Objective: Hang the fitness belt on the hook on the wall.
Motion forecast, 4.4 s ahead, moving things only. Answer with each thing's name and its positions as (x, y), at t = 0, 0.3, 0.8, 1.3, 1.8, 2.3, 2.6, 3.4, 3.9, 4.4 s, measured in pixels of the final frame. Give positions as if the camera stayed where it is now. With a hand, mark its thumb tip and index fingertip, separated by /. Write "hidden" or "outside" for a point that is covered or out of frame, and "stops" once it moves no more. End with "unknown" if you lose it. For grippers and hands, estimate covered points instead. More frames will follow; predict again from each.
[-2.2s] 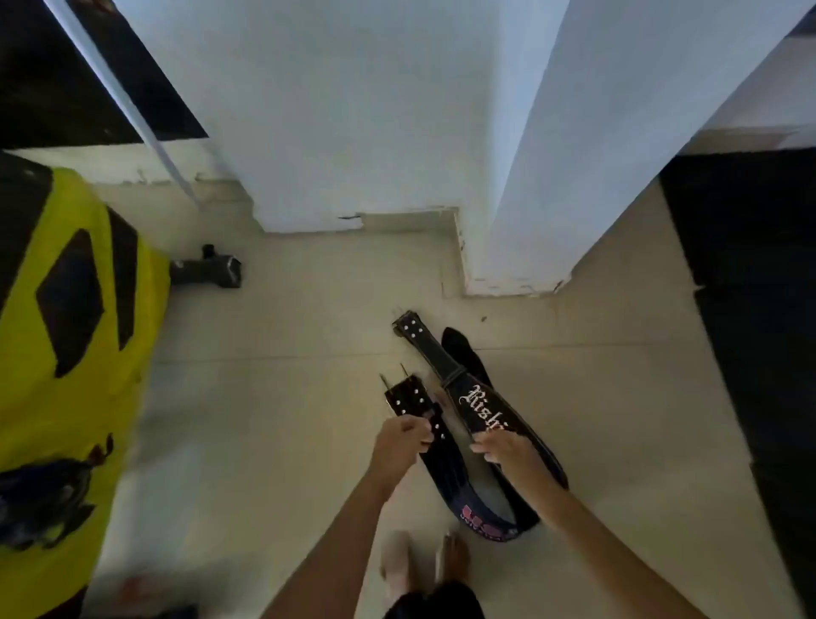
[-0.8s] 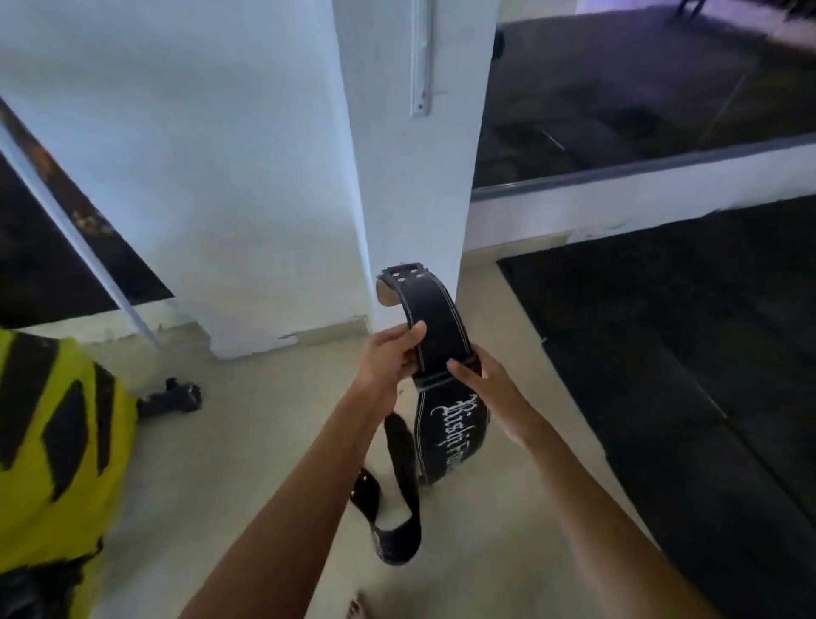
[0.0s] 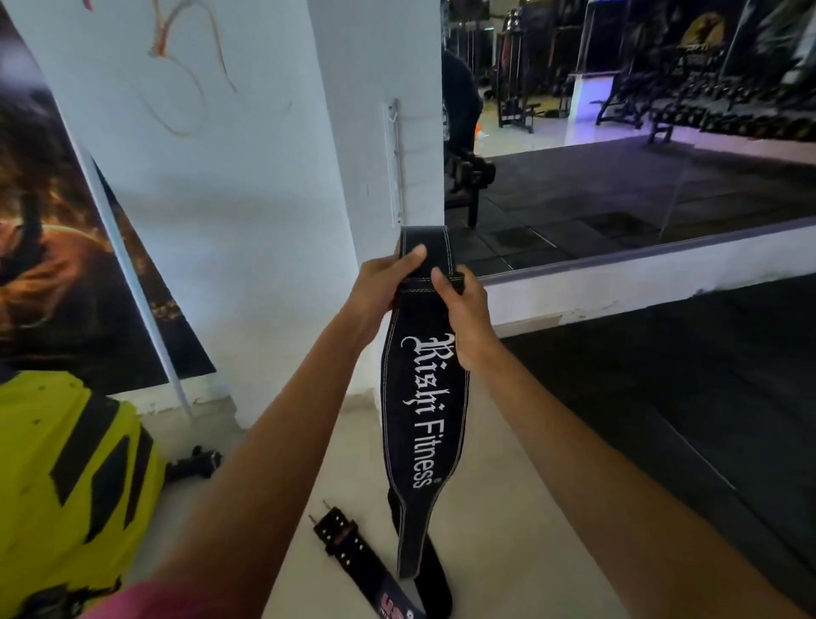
black Rishi Fitness belt with white lettering: (426, 396) (417, 389) (414, 438) (416, 463) (437, 426) (428, 413) (425, 431) (437, 390) (433, 351) (435, 377)
left hand: (418, 249)/(430, 267) (411, 240)/(416, 248) (413, 316)/(420, 310) (399, 255)/(414, 273) (415, 228)/(418, 223) (436, 201)/(436, 194) (435, 259)/(435, 242) (419, 188)/(426, 194) (430, 315)/(432, 306) (425, 193)/(430, 190)
right hand: (430, 270)/(429, 267) (429, 364)/(437, 352) (442, 223)/(419, 255) (425, 232)/(417, 238) (429, 204)/(414, 208) (443, 277)/(436, 273) (444, 190)/(438, 198) (437, 279)/(434, 270) (450, 214)/(455, 206) (439, 285)/(439, 274)

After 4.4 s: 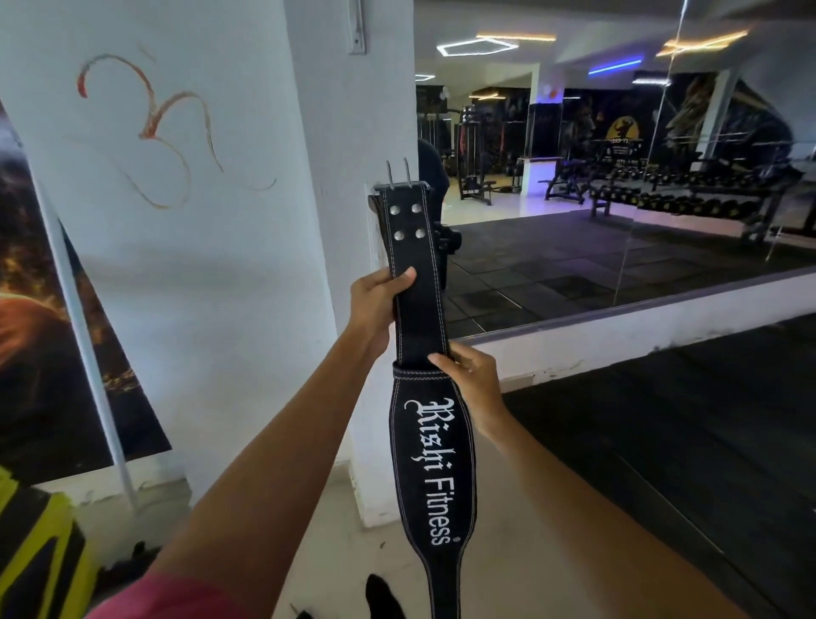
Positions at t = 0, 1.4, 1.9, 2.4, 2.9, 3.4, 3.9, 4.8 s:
black Rishi Fitness belt with white lettering: (433, 459) (445, 463) (443, 459) (406, 454) (434, 399) (422, 272) (368, 184) (364, 145)
left hand: (417, 274)/(422, 272) (401, 248)/(424, 263) (411, 248)/(434, 262) (389, 233)/(412, 247) (384, 183)/(406, 203) (371, 81)/(391, 132) outside/(348, 14) outside
right hand: (431, 361)/(430, 349) (449, 249)/(432, 262) (446, 253)/(427, 265) (411, 238)/(410, 260) (443, 174)/(421, 206) (423, 79)/(415, 126) outside/(372, 24) outside

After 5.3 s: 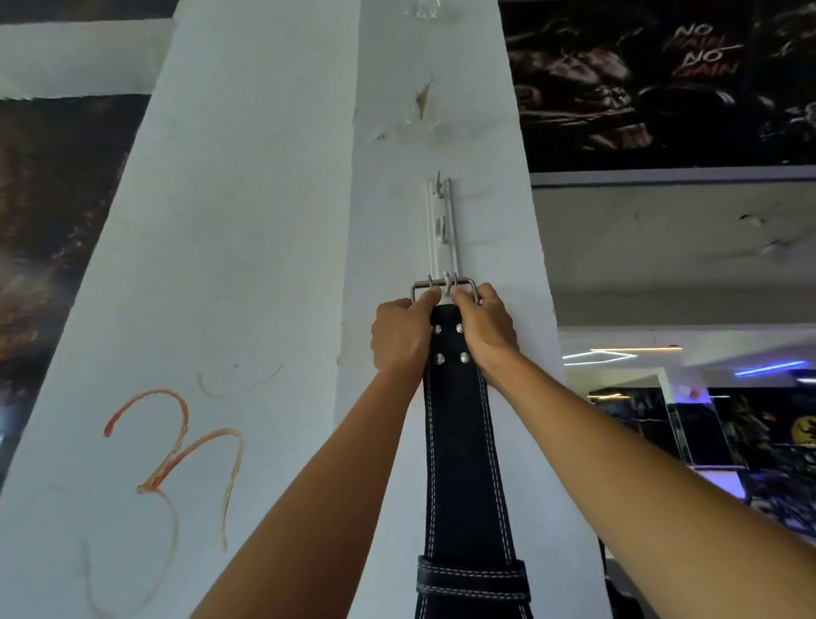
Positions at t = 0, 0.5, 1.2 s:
black Rishi Fitness belt with white lettering: (473, 597) outside outside
left hand: (435, 286)/(434, 317) (455, 389)/(433, 355) outside
right hand: (455, 283)/(461, 304) (476, 391)/(493, 358) outside

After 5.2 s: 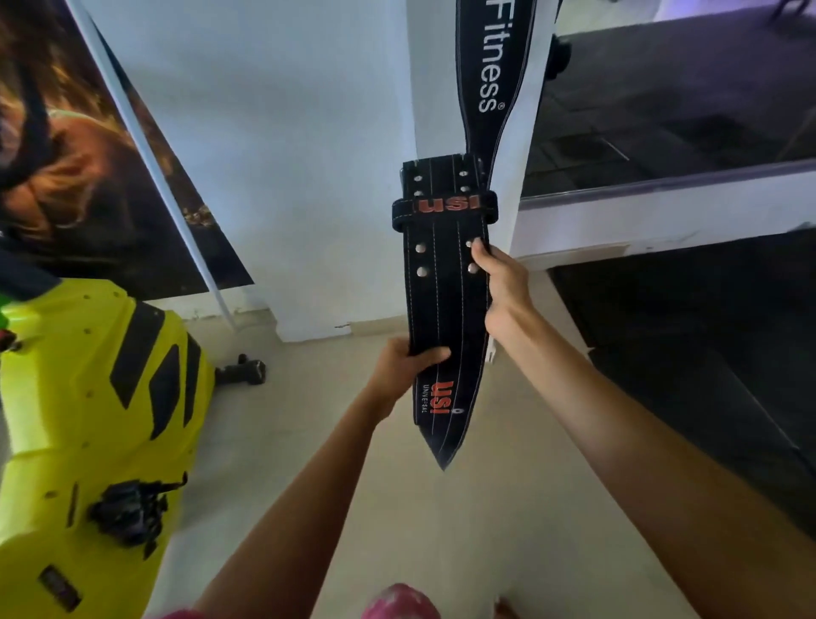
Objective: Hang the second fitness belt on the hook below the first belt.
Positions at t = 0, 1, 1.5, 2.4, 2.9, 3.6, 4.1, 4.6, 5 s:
wide black USI belt with red logo: (446, 357) (438, 333) (430, 330) (429, 378) (427, 372) (446, 373) (441, 365) (442, 364) (424, 318)
left hand: (448, 352)/(450, 345) (418, 211)/(423, 212) (374, 203)/(416, 252) (421, 248)/(434, 241) (415, 221)/(420, 207) (412, 121)/(426, 115) (442, 87)/(448, 125) (375, 97)/(417, 148) outside/(401, 58)
right hand: (466, 240)/(458, 250) (443, 172)/(439, 189) (447, 209)/(440, 214) (457, 177)/(454, 177) (446, 196)/(438, 194) (485, 111)/(471, 102) (522, 68)/(478, 103) (447, 74)/(441, 122) outside/(465, 45)

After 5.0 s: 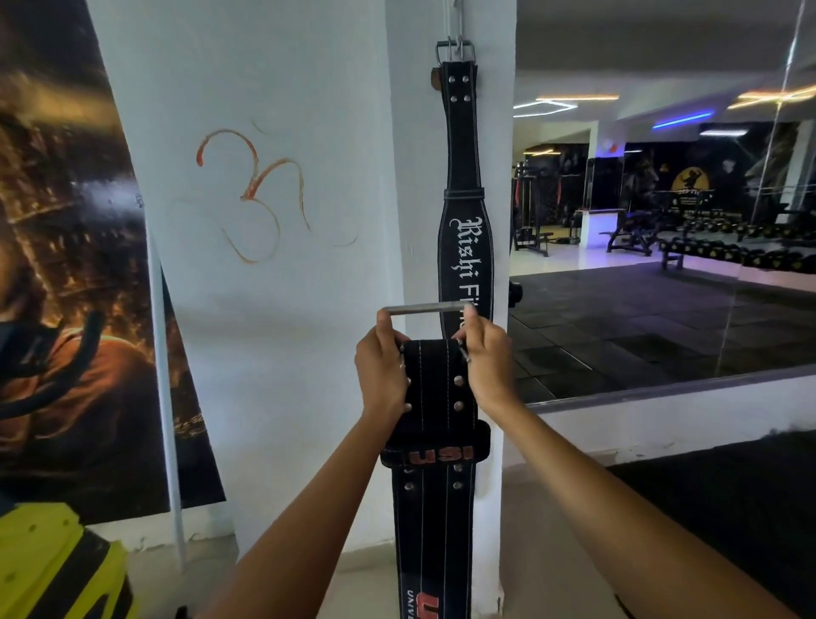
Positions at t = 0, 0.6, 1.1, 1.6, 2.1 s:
wide black USI belt with red logo: (433, 581) (444, 220) (451, 154) (452, 165) (451, 161)
left hand: (379, 310)/(409, 349) (405, 26)/(415, 59) outside (437, 24)/(447, 32) (447, 16)/(442, 29)
right hand: (468, 304)/(453, 342) (482, 18)/(472, 66) outside (477, 8)/(466, 18) (470, 14)/(473, 23)

